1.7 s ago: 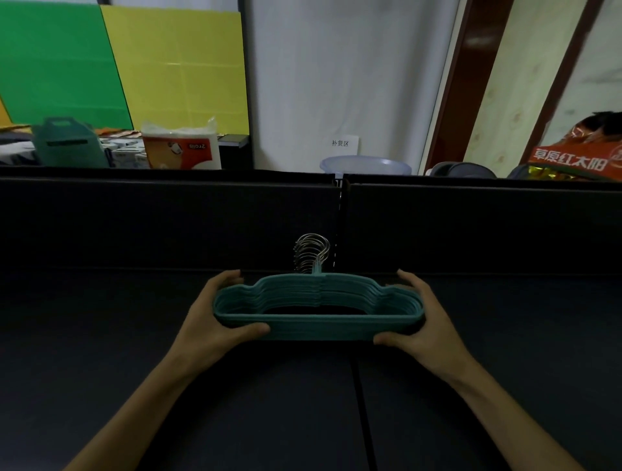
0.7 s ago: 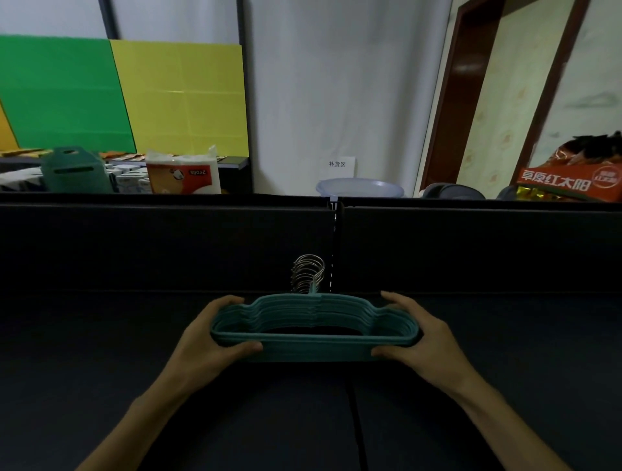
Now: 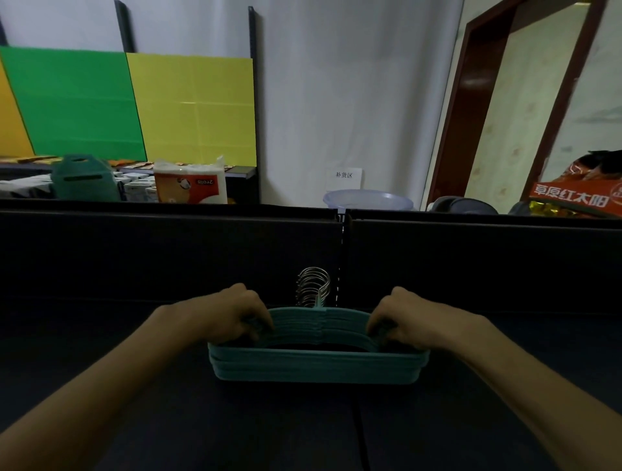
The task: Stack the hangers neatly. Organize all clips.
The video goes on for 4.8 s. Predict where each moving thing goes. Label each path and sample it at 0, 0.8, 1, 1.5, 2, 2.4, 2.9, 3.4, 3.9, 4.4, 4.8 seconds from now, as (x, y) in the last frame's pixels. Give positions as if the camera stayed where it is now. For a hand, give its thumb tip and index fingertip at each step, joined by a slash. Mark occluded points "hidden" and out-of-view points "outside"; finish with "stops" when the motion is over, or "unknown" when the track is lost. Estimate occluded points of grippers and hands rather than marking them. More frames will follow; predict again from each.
stack of teal hangers: (319, 345) (318, 347) (317, 347) (319, 348) (320, 347) (319, 342) (283, 340) stops
left hand: (258, 334)/(277, 325) (252, 340)/(273, 337) (253, 338)/(268, 342) (250, 331)/(274, 336) (260, 344)/(273, 338) (274, 324)/(271, 319) (439, 427)/(423, 355) outside outside outside outside
right hand: (381, 335)/(360, 328) (378, 345)/(359, 335) (376, 345)/(362, 338) (381, 344)/(356, 336) (376, 344)/(357, 340) (349, 335)/(349, 313) (502, 442)/(538, 371) outside outside outside outside

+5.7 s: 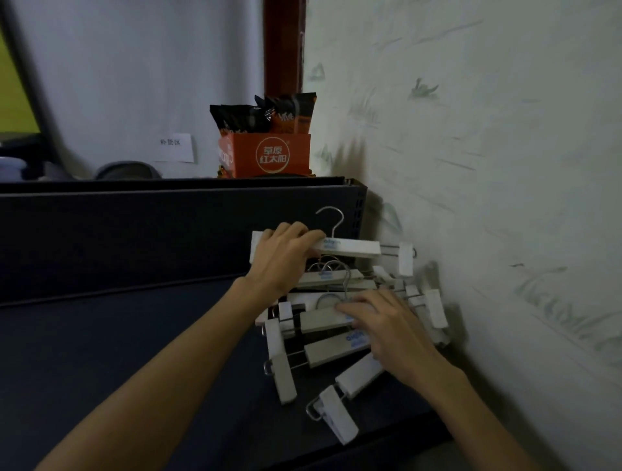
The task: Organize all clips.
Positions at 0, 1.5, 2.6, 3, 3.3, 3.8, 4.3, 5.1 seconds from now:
white clip hanger: (330, 247) outside outside stops
white clip hanger: (345, 316) (36, 403) (22, 374) (4, 362) (10, 355) (5, 365) stops
left hand: (314, 251)/(320, 232) outside outside outside outside outside (109, 388)/(124, 350) (278, 296)/(279, 277)
right hand: (366, 333)/(338, 304) outside outside outside outside outside (221, 419)/(240, 366) (355, 343)/(339, 318)

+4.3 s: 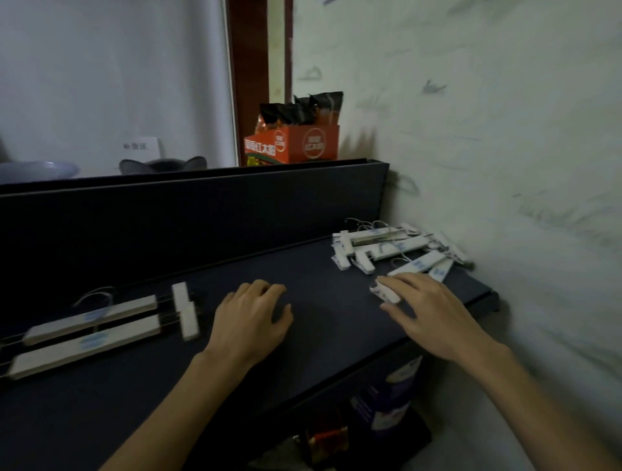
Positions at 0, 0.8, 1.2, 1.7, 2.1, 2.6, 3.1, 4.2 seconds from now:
white clip hanger: (369, 234) (369, 234) (374, 232) (368, 231) (344, 214) (303, 231) (192, 287) (68, 384)
white clip hanger: (418, 264) (415, 268) (415, 261) (423, 264) (413, 263) (382, 264) (302, 301) (168, 463)
left hand: (292, 306)/(284, 285) (364, 242)/(357, 231) (370, 230)/(362, 217) (368, 230)/(366, 220) (344, 216)/(340, 200) (304, 243)/(296, 220) (174, 304)/(173, 270) (30, 406)/(46, 366)
right hand: (382, 305)/(377, 276) (420, 267)/(405, 253) (431, 266)/(411, 248) (436, 269)/(418, 253) (429, 269)/(407, 252) (395, 264)/(377, 255) (320, 302)/(295, 291) (184, 458)/(143, 443)

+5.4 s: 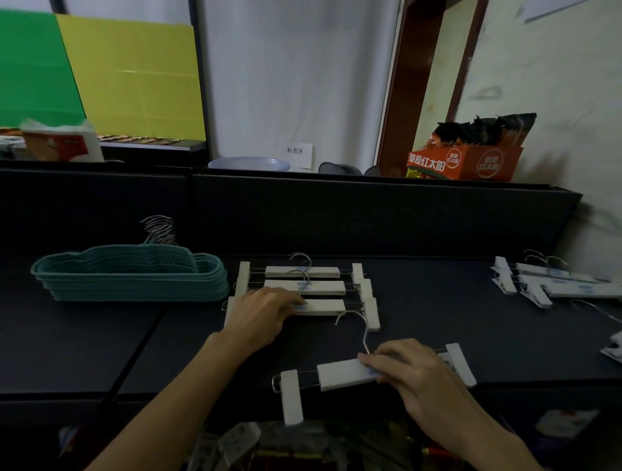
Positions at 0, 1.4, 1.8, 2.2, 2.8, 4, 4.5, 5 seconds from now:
white clip hanger: (369, 370) (307, 330) (302, 333) stops
white clip hanger: (613, 348) (613, 348) (613, 348) (613, 348) (613, 348) outside outside outside
white clip hanger: (581, 289) (581, 289) (581, 289) (581, 289) (581, 289) (581, 290) (592, 277) (554, 285)
left hand: (297, 304)/(306, 292) (209, 330)/(215, 307) (292, 353)/(297, 325) (431, 352)/(421, 326) (598, 338)/(580, 313) (594, 296)/(591, 276) (602, 282)/(600, 266) (562, 296)/(561, 276)
right hand: (385, 376)/(359, 353) (304, 329)/(292, 312) (362, 363)/(362, 321) (601, 410)/(601, 369) outside outside/(608, 314) outside outside

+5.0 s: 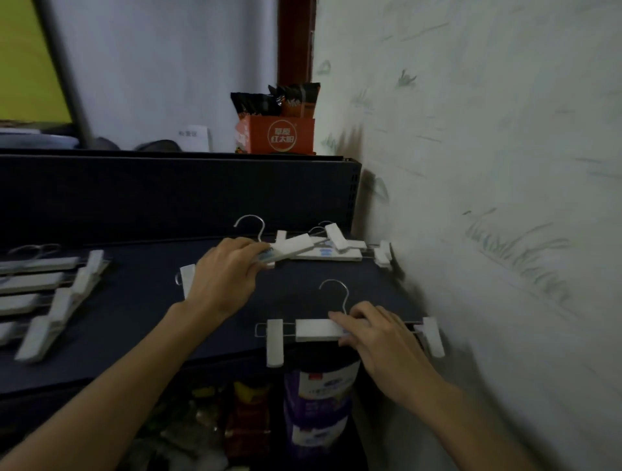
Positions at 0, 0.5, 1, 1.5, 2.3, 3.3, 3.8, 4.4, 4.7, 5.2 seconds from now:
white clip hanger: (344, 329) (277, 317) (175, 275) (183, 255) stops
white clip hanger: (266, 253) (166, 254) (32, 221) (39, 211) (59, 223) (198, 267) (182, 269) (178, 268) (172, 269) (172, 269)
left hand: (261, 265)/(266, 244) (155, 266)/(162, 244) (18, 227)/(27, 207) (24, 221)/(32, 202) (47, 232)/(53, 211) (191, 272)/(208, 248) (171, 273)/(191, 251) (183, 261)/(195, 248) (234, 251)/(243, 233) (285, 228)/(289, 214)
right hand: (341, 337)/(331, 311) (277, 328)/(257, 297) (165, 276)/(155, 255) (174, 255)/(166, 242) (175, 253)/(170, 238) (292, 258)/(292, 241) (265, 255)/(267, 240) (247, 265)/(252, 245) (305, 283)/(312, 263) (339, 261)/(341, 243)

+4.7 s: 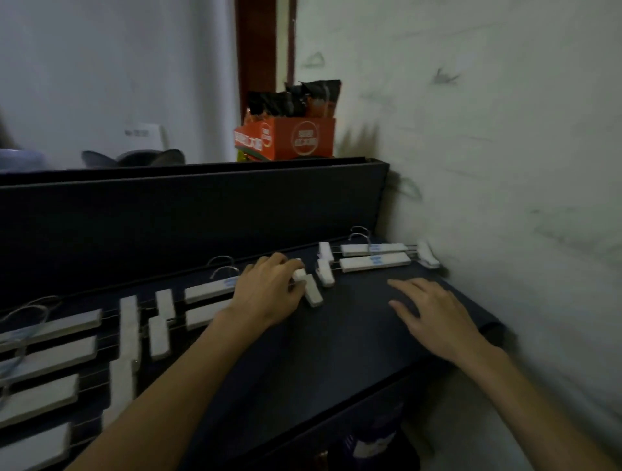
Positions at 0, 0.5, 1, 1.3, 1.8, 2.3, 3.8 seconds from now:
white clip hanger: (375, 261) (375, 261) (375, 262) (390, 265) (425, 277) (420, 270) (249, 339)
white clip hanger: (373, 249) (373, 249) (373, 249) (373, 249) (373, 247) (369, 229) (52, 322)
left hand: (306, 277)/(305, 254) (341, 242)/(338, 225) (326, 233)/(322, 219) (337, 235)/(335, 221) (369, 252)/(368, 238) (360, 235)/(365, 220) (18, 358)/(25, 310)
right hand: (391, 301)/(387, 277) (405, 271)/(398, 251) (385, 267)/(368, 251) (405, 274)/(384, 253) (449, 296)/(420, 265) (438, 285)/(414, 261) (274, 333)/(233, 320)

